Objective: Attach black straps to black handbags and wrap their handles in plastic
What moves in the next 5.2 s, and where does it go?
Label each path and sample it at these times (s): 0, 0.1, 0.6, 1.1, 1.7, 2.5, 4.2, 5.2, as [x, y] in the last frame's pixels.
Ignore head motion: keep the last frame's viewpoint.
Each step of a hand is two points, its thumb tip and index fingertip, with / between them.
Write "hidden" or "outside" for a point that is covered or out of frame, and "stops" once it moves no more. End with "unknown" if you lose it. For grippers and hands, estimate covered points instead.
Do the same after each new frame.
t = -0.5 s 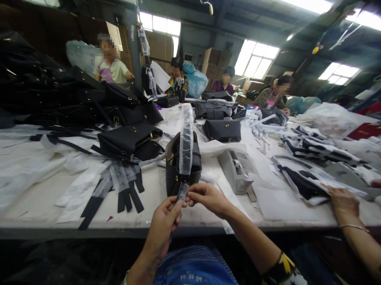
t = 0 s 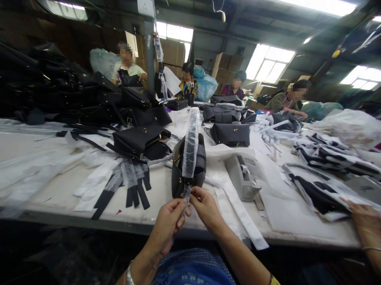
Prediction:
black handbag with buckled, plastic-wrapped handle: [189, 164] [188, 164] [187, 163] [188, 164] [205, 157] [209, 188] hidden [207, 189]
left hand: [164, 202]/[166, 215] [166, 203]/[167, 217] [165, 202]/[166, 213] [165, 201]/[169, 212] [123, 181]/[115, 166] [174, 227]/[166, 212] [72, 171]/[65, 160] [149, 258]/[145, 236]
right hand: [163, 199]/[161, 200] [162, 199]/[161, 202] [162, 205]/[155, 202] [177, 177]/[172, 190] [201, 59]/[194, 93] [224, 167]/[221, 171] unknown

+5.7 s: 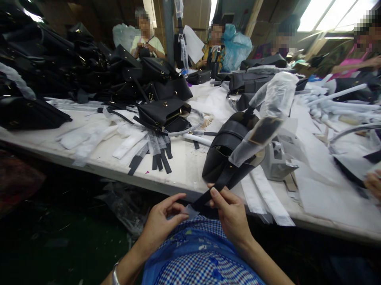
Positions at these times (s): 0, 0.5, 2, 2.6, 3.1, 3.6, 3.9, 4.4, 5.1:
black handbag with buckled, plastic-wrapped handle: [233, 150] [233, 152] [236, 148] [235, 150] [236, 159] [235, 161] [235, 160] [237, 161] [237, 154]
clear plastic strap sleeve: [189, 212] [194, 219] [218, 176] [210, 191] [210, 188] [210, 189] [209, 190] [212, 191] [213, 190]
left hand: [165, 220]/[162, 199] [176, 206]/[173, 195] [186, 192]/[194, 184] [186, 183]/[187, 184] [192, 194]/[185, 188] [192, 194]/[184, 189] [192, 194]/[184, 190] [192, 196]/[186, 187] [191, 194]/[190, 188]
right hand: [190, 195]/[184, 196] [189, 195]/[184, 200] [198, 171]/[192, 187] [194, 170]/[194, 188] [269, 153]/[267, 156] [288, 155]/[277, 159] [280, 177]/[273, 180] [271, 181]/[270, 187] [191, 182]/[192, 191]

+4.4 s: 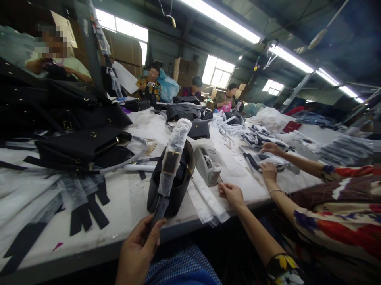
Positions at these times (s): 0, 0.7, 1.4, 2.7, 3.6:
black handbag with buckled, plastic-wrapped handle: [171, 178] [169, 173] [167, 173] [167, 171] [172, 178]
clear plastic strap sleeve: [158, 213] [157, 213] [159, 213] [161, 209] [158, 223]
left hand: [139, 229]/[134, 221] [137, 229]/[137, 220] [136, 227]/[139, 242] [139, 225]/[139, 221] [132, 224]/[137, 229]
right hand: [196, 185]/[197, 189] [136, 213]/[140, 223] [133, 219]/[131, 221] [116, 232]/[122, 226] [166, 199]/[155, 207]

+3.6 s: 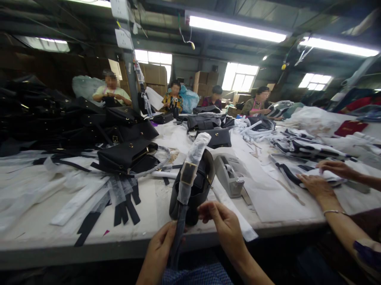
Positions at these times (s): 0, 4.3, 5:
black handbag with buckled, plastic-wrapped handle: [192, 186] [198, 117] [198, 117]
black handbag with open flap and gold zipper: [127, 157] [192, 195] [177, 176]
left hand: [155, 226]/[159, 232] [154, 180]/[152, 177] [80, 207]/[80, 205]
right hand: [185, 206]/[176, 213] [187, 193]/[182, 187] [169, 221]/[169, 230]

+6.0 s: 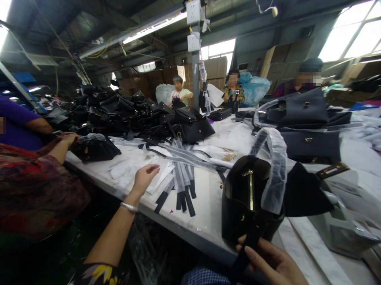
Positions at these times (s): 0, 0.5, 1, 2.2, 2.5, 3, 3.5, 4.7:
black handbag with open flap and gold zipper: [253, 199] [264, 211] [265, 213] [260, 207] [268, 207] [274, 209] [271, 201] [261, 204]
clear plastic strap sleeve: [156, 176] [214, 282] [225, 280] outside [245, 276] [257, 282] [260, 258] [268, 250]
left hand: [137, 172]/[136, 171] [190, 265]/[190, 257] [204, 269]/[202, 273] [206, 266]/[212, 279] [219, 254]/[228, 259] [231, 252]/[234, 252] [233, 229]/[232, 229] [229, 265]/[243, 255]
right hand: [223, 253]/[216, 247] [225, 255]/[215, 250] [229, 255]/[217, 252] [224, 248]/[213, 240] [239, 248]/[232, 270] [242, 250]/[242, 282] [237, 239]/[233, 244] [235, 233]/[240, 260]

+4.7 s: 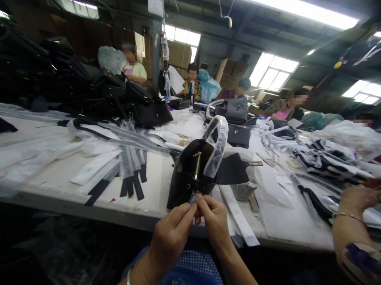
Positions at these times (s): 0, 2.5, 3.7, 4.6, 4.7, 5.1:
black handbag with open flap and gold zipper: [193, 173] [190, 186] [195, 177] stops
clear plastic strap sleeve: [193, 203] [182, 217] [189, 212] stops
left hand: [166, 224]/[178, 212] [167, 215]/[159, 210] [168, 216]/[165, 227] [170, 216]/[170, 217] [167, 214]/[167, 218] [167, 214]/[165, 226]
right hand: [174, 197]/[175, 217] [229, 203]/[228, 208] [166, 209]/[161, 211] [160, 211]/[156, 212] [170, 206]/[157, 209] [171, 213]/[165, 213]

